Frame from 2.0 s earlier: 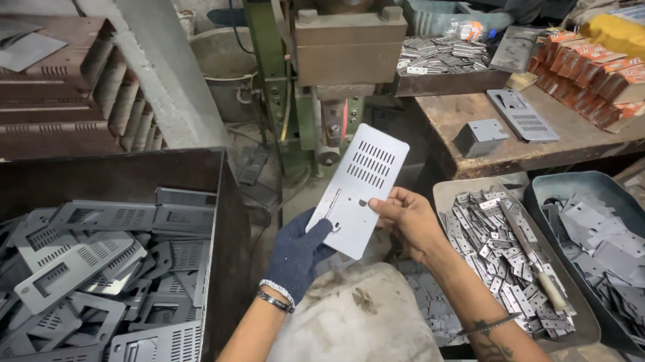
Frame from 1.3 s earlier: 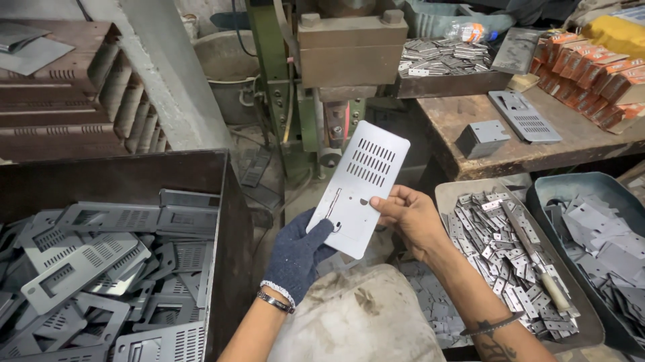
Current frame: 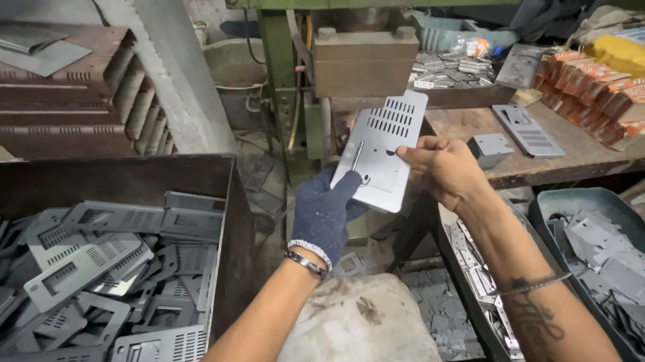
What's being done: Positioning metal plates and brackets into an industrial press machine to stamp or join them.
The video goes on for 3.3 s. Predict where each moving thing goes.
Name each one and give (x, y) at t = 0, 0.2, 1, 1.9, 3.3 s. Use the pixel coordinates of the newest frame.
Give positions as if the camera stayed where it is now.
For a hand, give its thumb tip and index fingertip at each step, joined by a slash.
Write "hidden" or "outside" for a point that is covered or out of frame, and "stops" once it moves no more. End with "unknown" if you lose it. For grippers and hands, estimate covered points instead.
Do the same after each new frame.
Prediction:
slotted metal panel with hinged flap: (379, 151) (373, 151) (351, 145) (351, 148) (353, 141)
left hand: (355, 176)/(360, 168) (348, 178)/(354, 170) (333, 158)/(335, 151) (344, 169)/(338, 146) (347, 159)/(336, 141)
right hand: (402, 149)/(402, 147) (396, 148)/(395, 147) (374, 128)/(381, 128) (383, 122)/(380, 121) (383, 109)/(378, 108)

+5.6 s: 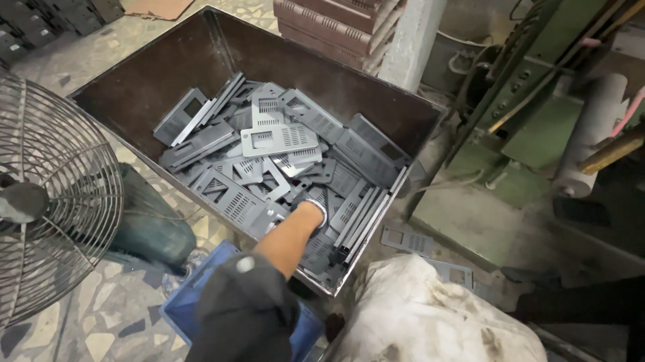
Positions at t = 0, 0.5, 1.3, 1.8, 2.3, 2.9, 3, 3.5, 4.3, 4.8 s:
slotted metal panel with window: hidden (355, 110) (539, 216) (582, 213) (581, 199) (583, 202) (582, 201) (585, 202) (606, 173) (605, 159)
small metal hinge: hidden hidden outside (599, 257) (597, 249) (605, 253) (607, 254) (617, 249) outside outside
left hand: (318, 188)/(319, 173) (354, 125)/(356, 114) (525, 239)/(535, 216) (563, 255)/(571, 241) (569, 234)/(573, 209) (561, 225)/(565, 213) (561, 225)/(565, 215) (558, 225)/(565, 216) (582, 203)/(584, 191) (586, 189)/(589, 176)

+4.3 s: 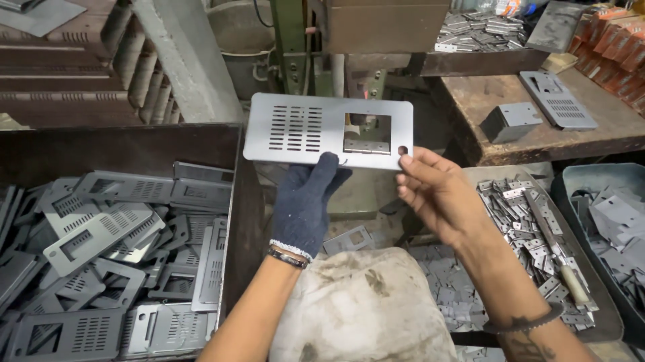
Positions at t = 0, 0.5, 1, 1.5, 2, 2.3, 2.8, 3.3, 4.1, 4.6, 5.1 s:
slotted metal panel with window: (329, 132) (322, 122) (325, 87) (326, 90) (332, 90) (340, 88) (334, 92) (314, 89) (301, 141) (344, 310) (362, 254)
small metal hinge: (367, 147) (361, 135) (363, 93) (366, 97) (366, 96) (375, 93) (375, 97) (341, 97) hidden hidden hidden
small square metal plate: (520, 115) (520, 115) (520, 115) (520, 115) (520, 115) (520, 115) (520, 115) (520, 115) (520, 115) (530, 123) (499, 120)
left hand: (328, 160)/(328, 150) (324, 149)/(323, 138) (328, 103)/(326, 96) (328, 105)/(327, 100) (305, 105)/(303, 105) (313, 103)/(312, 102) (318, 105)/(317, 103) (290, 104)/(292, 107) (285, 160)/(292, 148) (257, 285)/(264, 275) unknown
right hand: (407, 160)/(402, 159) (401, 144)/(397, 144) (400, 97)/(396, 99) (401, 98)/(398, 100) (407, 100)/(405, 104) (415, 98)/(415, 103) (421, 102)/(420, 106) (394, 101)/(392, 104) (515, 130)/(544, 126) (507, 139)/(547, 129) (481, 146)/(511, 123)

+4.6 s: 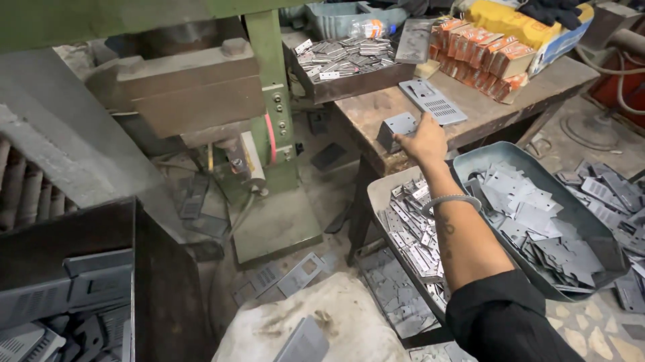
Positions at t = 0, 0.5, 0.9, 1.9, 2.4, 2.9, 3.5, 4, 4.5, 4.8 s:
slotted metal panel with window: (304, 344) (294, 288) (280, 212) (301, 224) (300, 216) (300, 217) (300, 216) (297, 202) (282, 181) (278, 181)
small metal hinge: hidden hidden (266, 235) (278, 248) (277, 245) (277, 245) (278, 244) (275, 229) (258, 206) (254, 203)
small square metal plate: (401, 124) (351, 139) (279, 243) (294, 256) (292, 253) (292, 254) (292, 253) (289, 240) (270, 219) (265, 216)
right hand: (395, 138)/(424, 121) (360, 157)/(380, 130) (302, 262)/(302, 209) (319, 233)/(325, 219) (319, 228)/(324, 213) (319, 228)/(323, 214) (320, 228)/(324, 214) (319, 212)/(321, 197) (309, 185)/(311, 169) (306, 182)/(306, 167)

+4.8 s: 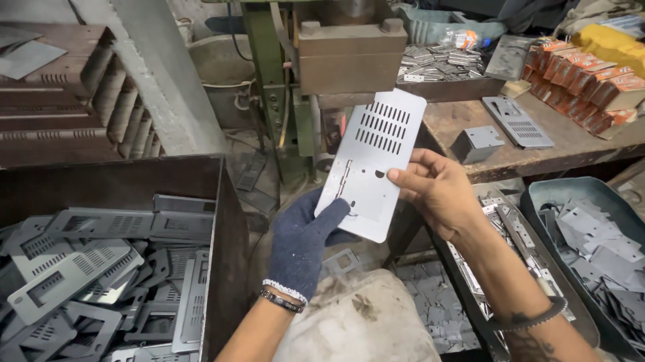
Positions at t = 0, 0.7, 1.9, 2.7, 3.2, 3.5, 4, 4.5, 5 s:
slotted metal panel with window: (370, 164) (344, 138) (344, 137) (345, 132) (344, 135) (344, 134) (457, 241) hidden hidden
small metal hinge: (344, 179) (323, 142) (324, 135) (326, 129) hidden hidden hidden hidden hidden
small square metal plate: (368, 188) (350, 146) (350, 137) (351, 131) (351, 134) (350, 132) (455, 256) hidden hidden
left hand: (342, 203)/(346, 192) (329, 158)/(329, 153) (333, 162)/(326, 143) (336, 154)/(327, 141) (334, 155)/(320, 137) (333, 157)/(327, 141) (268, 242)/(269, 224) (170, 314)/(159, 302) (208, 311)/(193, 297)
right hand: (394, 171)/(395, 159) (366, 123)/(367, 123) (364, 114)/(370, 113) (363, 107)/(362, 104) (372, 104)/(369, 108) (375, 111)/(367, 102) (484, 229)/(477, 231) unknown

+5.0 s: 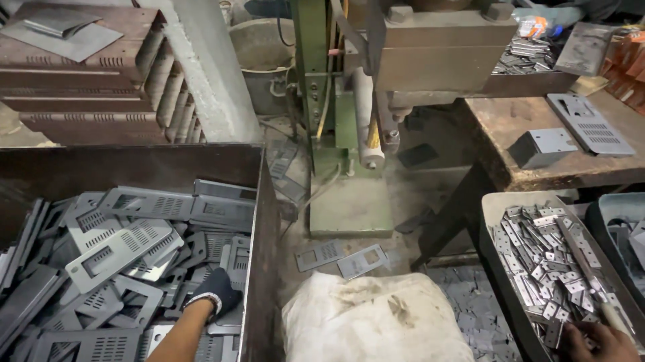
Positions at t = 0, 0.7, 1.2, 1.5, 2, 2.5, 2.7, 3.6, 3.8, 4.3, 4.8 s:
slotted metal panel with window: hidden (172, 241) (228, 290) (224, 292) (109, 186) (333, 187) (356, 188) (367, 185) (360, 182) (360, 170) (355, 163)
small metal hinge: hidden hidden hidden hidden hidden (483, 205) (407, 191) (387, 213) (390, 209) (393, 193) (388, 186)
left hand: (238, 292)/(225, 278) (163, 235)/(149, 222) (213, 270)/(224, 264) (222, 277)/(224, 267) (116, 211)/(121, 196) (335, 212)/(331, 191) (364, 221)/(359, 200) (369, 223)/(367, 203) (365, 215)/(361, 194) (354, 197)/(355, 179) (347, 193)/(349, 177)
right hand: (567, 328)/(580, 330) (566, 323)/(578, 324) (563, 325)/(577, 326) (557, 318)/(572, 322) (556, 325)/(569, 327) (490, 213)/(492, 205) (418, 203)/(416, 191) (402, 228)/(400, 220) (417, 211)/(425, 198) (424, 212)/(420, 202) (423, 204)/(417, 192)

